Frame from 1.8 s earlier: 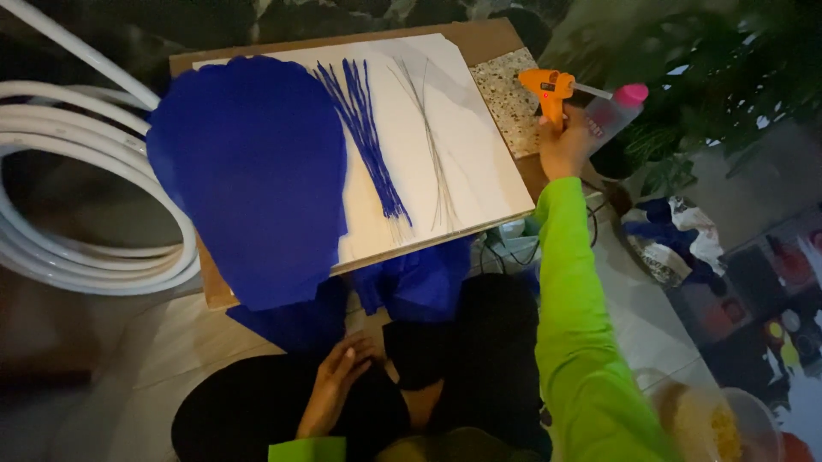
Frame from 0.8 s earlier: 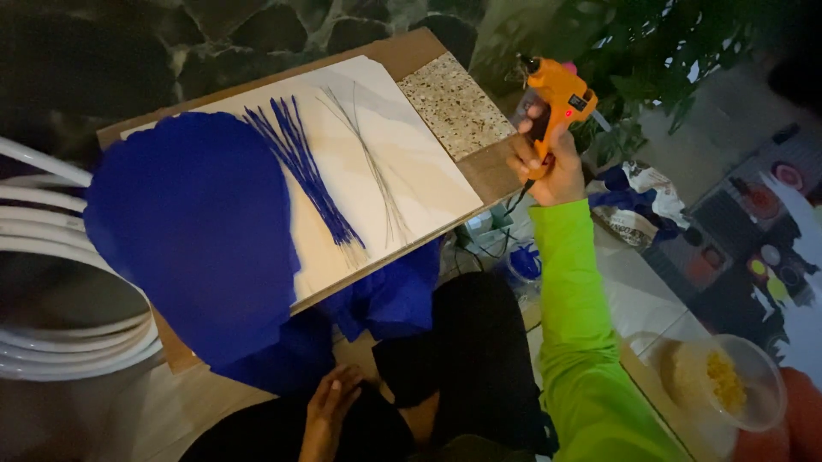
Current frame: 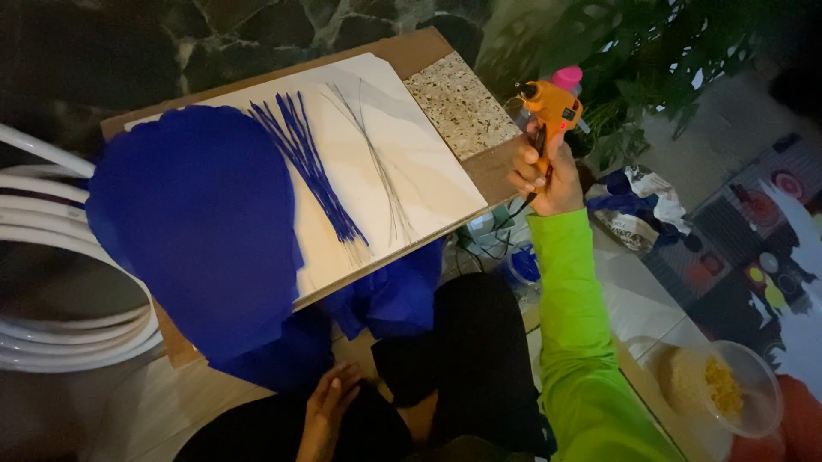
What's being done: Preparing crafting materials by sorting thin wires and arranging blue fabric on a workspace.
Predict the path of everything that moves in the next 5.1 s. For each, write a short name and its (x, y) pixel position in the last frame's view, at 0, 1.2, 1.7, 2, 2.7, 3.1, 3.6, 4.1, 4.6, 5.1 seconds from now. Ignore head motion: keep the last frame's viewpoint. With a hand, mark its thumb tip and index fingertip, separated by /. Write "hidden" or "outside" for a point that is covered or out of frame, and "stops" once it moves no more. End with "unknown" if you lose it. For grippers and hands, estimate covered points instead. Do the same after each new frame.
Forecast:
orange hot glue gun: (552, 113) (554, 117) (553, 124) (554, 126) (558, 128) (553, 101) (480, 88) (484, 89) (488, 107) (488, 107)
right hand: (559, 137)/(530, 131) (557, 144)/(527, 130) (560, 148)/(531, 136) (561, 152)/(527, 142) (565, 155)/(528, 143) (548, 127)/(527, 115) (471, 103)/(482, 94) (479, 116)/(493, 98) (533, 225)/(532, 218) (458, 293)/(455, 286)

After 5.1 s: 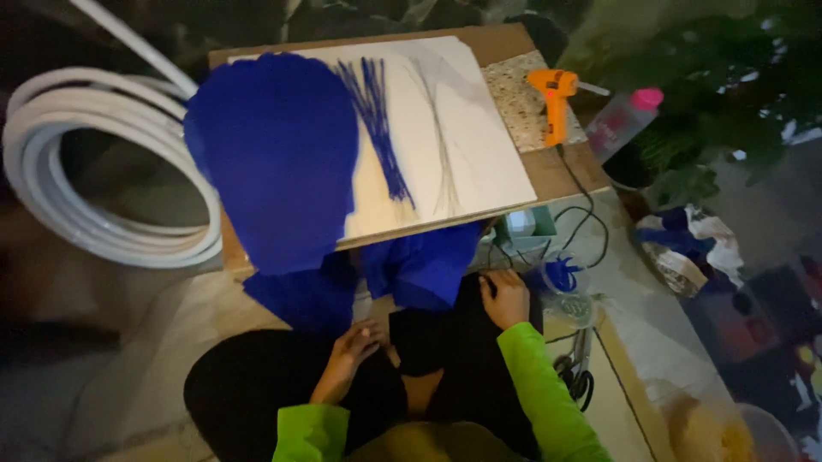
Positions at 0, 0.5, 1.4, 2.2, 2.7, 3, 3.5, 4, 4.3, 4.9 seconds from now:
blue fabric sheet: (430, 267) (430, 267) (430, 267) (430, 267) (430, 267) (430, 267) (426, 270) (439, 276) (444, 277) (426, 332)
left hand: (367, 330)/(377, 321) (369, 330)/(379, 323) (347, 318)/(346, 308) (318, 284)/(269, 298) (359, 291)/(346, 274) (385, 299)/(371, 269) (404, 299)/(392, 279) (394, 300)/(391, 277) (389, 303)/(388, 280) (371, 312)/(418, 310)
right hand: (484, 279)/(482, 272) (488, 277)/(488, 278) (563, 282)/(566, 271) (470, 282)/(478, 260) (428, 272)/(429, 239) (424, 280)/(431, 241) (413, 253)/(424, 241) (461, 240)/(464, 237) (467, 251)/(468, 248) (450, 377)/(439, 363)

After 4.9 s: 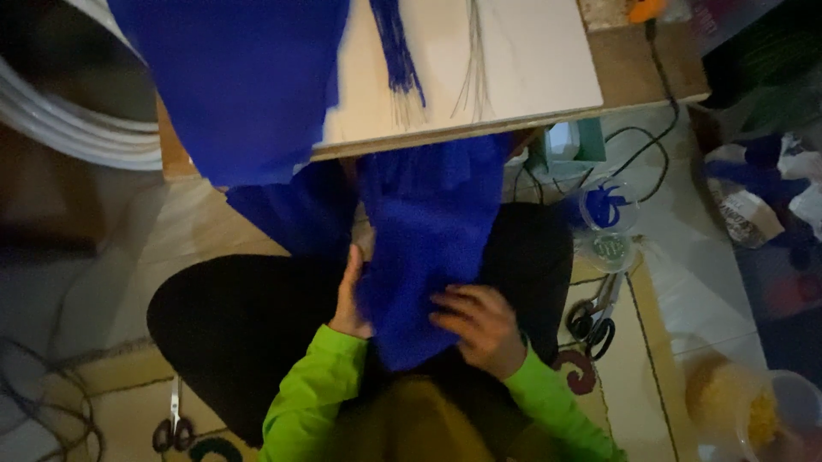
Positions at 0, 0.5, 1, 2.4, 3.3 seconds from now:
blue fabric sheet: (421, 276) (394, 305) (407, 331) (413, 275) (517, 193)
left hand: (356, 245)/(416, 246) (324, 297)/(378, 257) (362, 333)/(371, 288) (347, 240)/(366, 236) (418, 160)/(430, 157)
right hand: (446, 331)/(434, 313) (423, 321)/(430, 284) (438, 369)/(425, 349) (442, 259)/(410, 231) (644, 176)/(653, 172)

